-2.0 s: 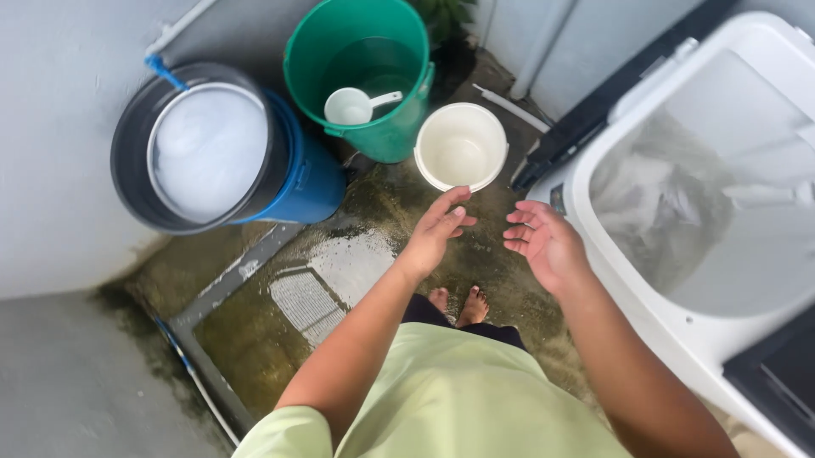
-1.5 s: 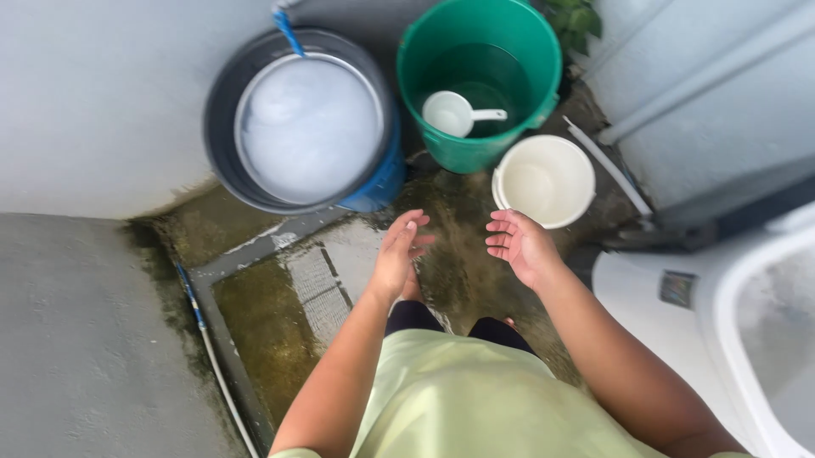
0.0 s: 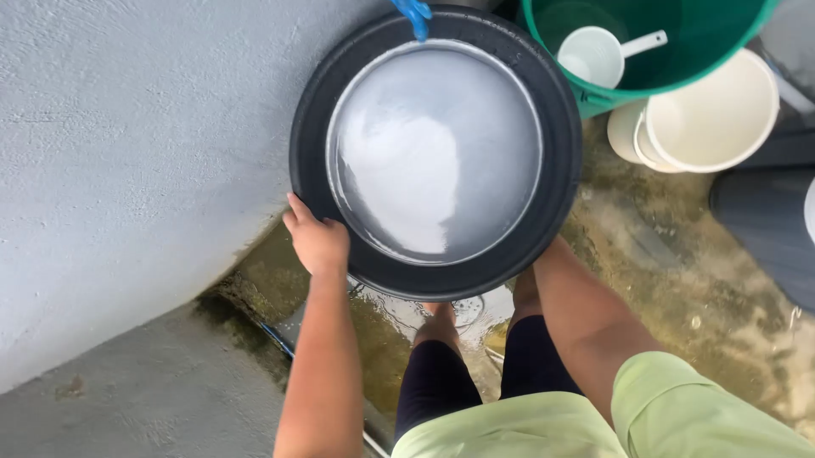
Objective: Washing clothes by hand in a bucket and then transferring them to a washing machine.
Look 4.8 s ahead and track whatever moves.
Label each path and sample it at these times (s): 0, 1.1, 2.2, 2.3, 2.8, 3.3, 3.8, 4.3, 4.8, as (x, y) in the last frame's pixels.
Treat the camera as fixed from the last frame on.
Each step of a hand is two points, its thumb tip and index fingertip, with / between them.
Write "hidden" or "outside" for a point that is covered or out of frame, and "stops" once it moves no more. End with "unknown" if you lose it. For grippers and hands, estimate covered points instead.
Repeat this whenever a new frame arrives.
black plastic basin: (436, 153) (386, 159) (385, 180) (387, 174) (318, 225) stops
large green bucket: (643, 45) (643, 45) (643, 45) (643, 45) (643, 45) (641, 24) (625, 57) (616, 48) (567, 37)
left hand: (327, 222)/(286, 196) (400, 297)/(383, 296) (359, 326)/(313, 326) (399, 313)/(355, 298) (518, 177)/(510, 154) (558, 77)/(525, 63) (538, 50)/(524, 45) (533, 61)/(519, 57) (532, 115)/(517, 123)
right hand: (453, 216)/(439, 217) (558, 153)/(529, 158) (495, 251)/(474, 256) (528, 216)/(507, 214) (563, 143)/(557, 139) (642, 113)/(645, 135) (626, 128)/(633, 139) (635, 109)/(650, 114) (648, 74)/(666, 65)

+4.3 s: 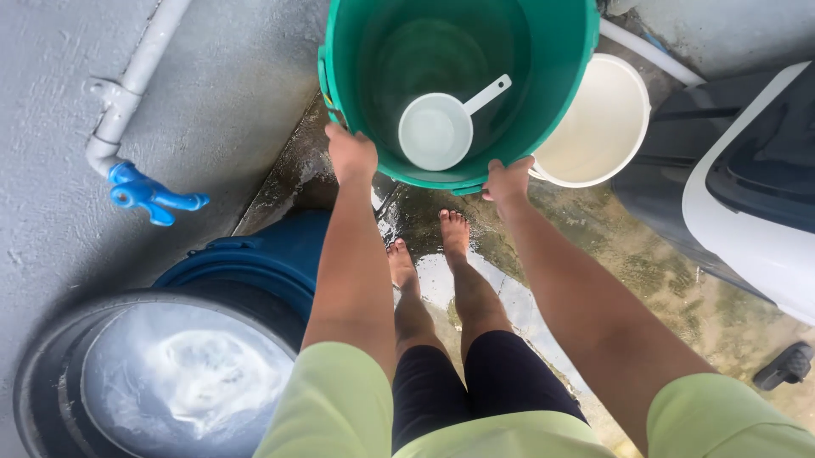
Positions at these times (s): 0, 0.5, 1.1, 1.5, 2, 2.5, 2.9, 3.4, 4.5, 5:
large green bucket: (458, 79) (399, 77) (396, 114) (371, 147) stops
blue tap handle: (148, 196) (148, 196) (148, 196) (148, 196) (138, 147) (147, 185) (147, 185) (147, 185) hidden hidden
left hand: (358, 134)/(341, 131) (373, 205)/(362, 215) (322, 207)/(296, 210) (160, 202)/(101, 171) (111, 150)/(71, 129) (228, 350)/(222, 333) (307, 392)/(313, 368) outside outside outside
right hand: (493, 160)/(513, 159) (493, 126)/(512, 107) (450, 235)/(476, 218) (393, 275)/(393, 275) (314, 253)/(318, 242) (348, 322)/(348, 309) (386, 452)/(384, 417) outside outside outside

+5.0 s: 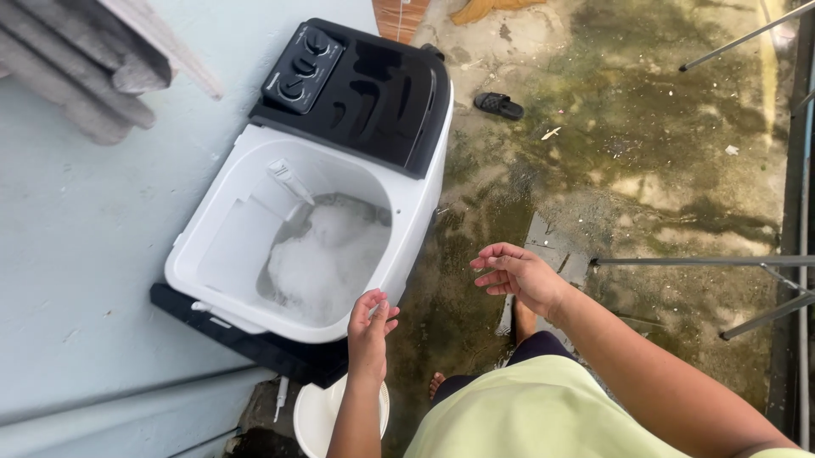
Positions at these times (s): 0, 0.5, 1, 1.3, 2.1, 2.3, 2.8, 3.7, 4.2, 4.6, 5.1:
left hand: (383, 301)/(381, 290) (446, 205)/(446, 202) (433, 174)/(417, 169) (410, 129)/(390, 124) (409, 99)/(374, 100) (413, 100)/(374, 95) (413, 111)/(378, 94) (412, 111)/(378, 94) (416, 111)/(381, 95) (412, 112)/(378, 94) (408, 115)/(374, 97)
right hand: (493, 257)/(484, 257) (552, 171)/(541, 171) (513, 117)/(496, 116) (486, 85)/(471, 88) (411, 71)/(392, 60) (415, 69)/(384, 59) (425, 72)/(391, 68) (424, 77)/(391, 71) (431, 73)/(395, 70) (427, 76)/(391, 69) (425, 80)/(389, 73)

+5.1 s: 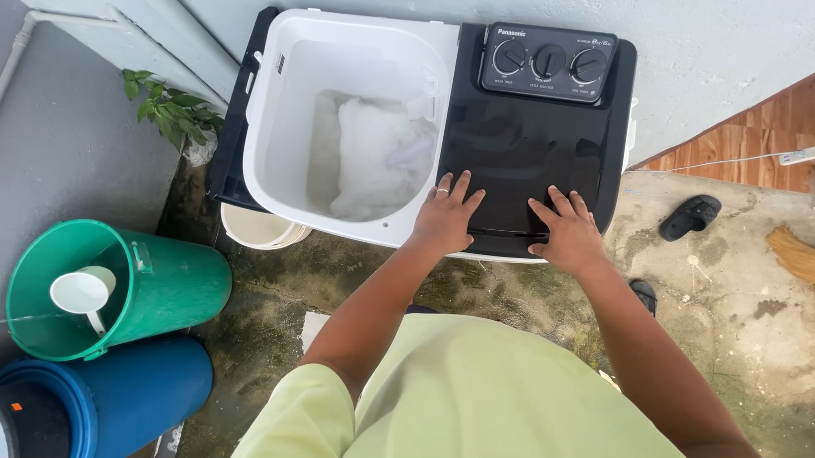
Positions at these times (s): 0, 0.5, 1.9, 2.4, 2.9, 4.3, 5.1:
small pink wrapper scrap: hidden hidden hidden hidden (677, 402) (677, 402) (634, 368)
left hand: (467, 240)/(482, 190) (468, 241)/(482, 190) (472, 247)/(488, 197) (468, 247)/(486, 199) (560, 287)/(598, 248) (718, 404)/(730, 397) (645, 362)/(652, 358)
right hand: (532, 252)/(531, 200) (532, 252)/(531, 200) (538, 260)/(538, 207) (534, 262)/(536, 211) (590, 305)/(621, 272) (693, 415)/(691, 417) (633, 369)/(635, 373)

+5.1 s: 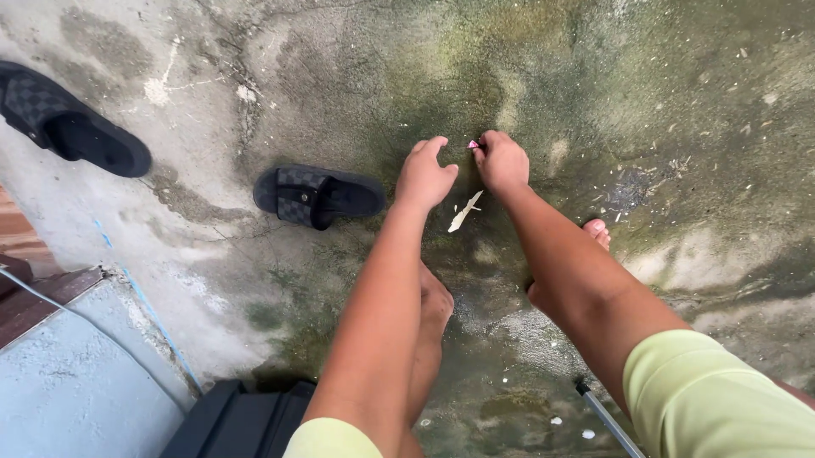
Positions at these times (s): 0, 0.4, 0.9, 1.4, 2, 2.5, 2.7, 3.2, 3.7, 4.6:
left hand: (455, 168)/(443, 139) (453, 168)/(444, 140) (452, 161)/(439, 138) (330, 120)/(334, 84) unknown
right hand: (474, 152)/(484, 144) (468, 140)/(477, 137) (453, 140)/(456, 137) (397, 71)/(401, 73) unknown

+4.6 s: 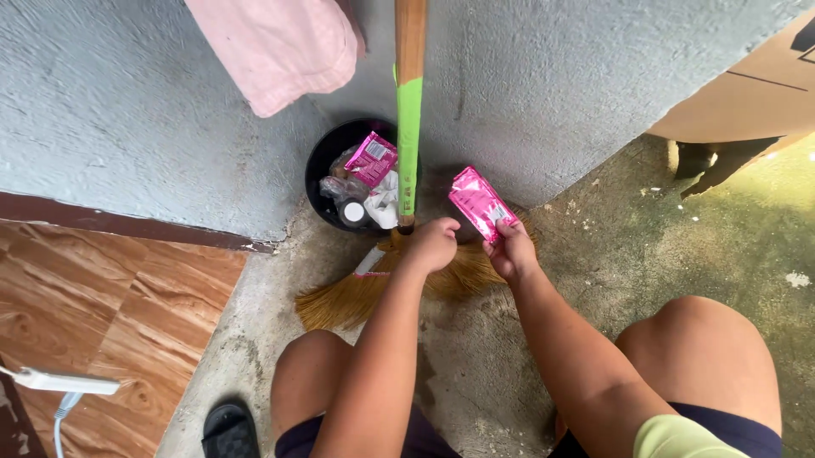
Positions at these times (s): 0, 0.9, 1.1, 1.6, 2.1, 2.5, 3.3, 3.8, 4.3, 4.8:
left hand: (450, 239)/(456, 225) (496, 397)/(492, 395) outside unknown
right hand: (501, 218)/(502, 214) (521, 363)/(508, 319) outside/(514, 445) unknown

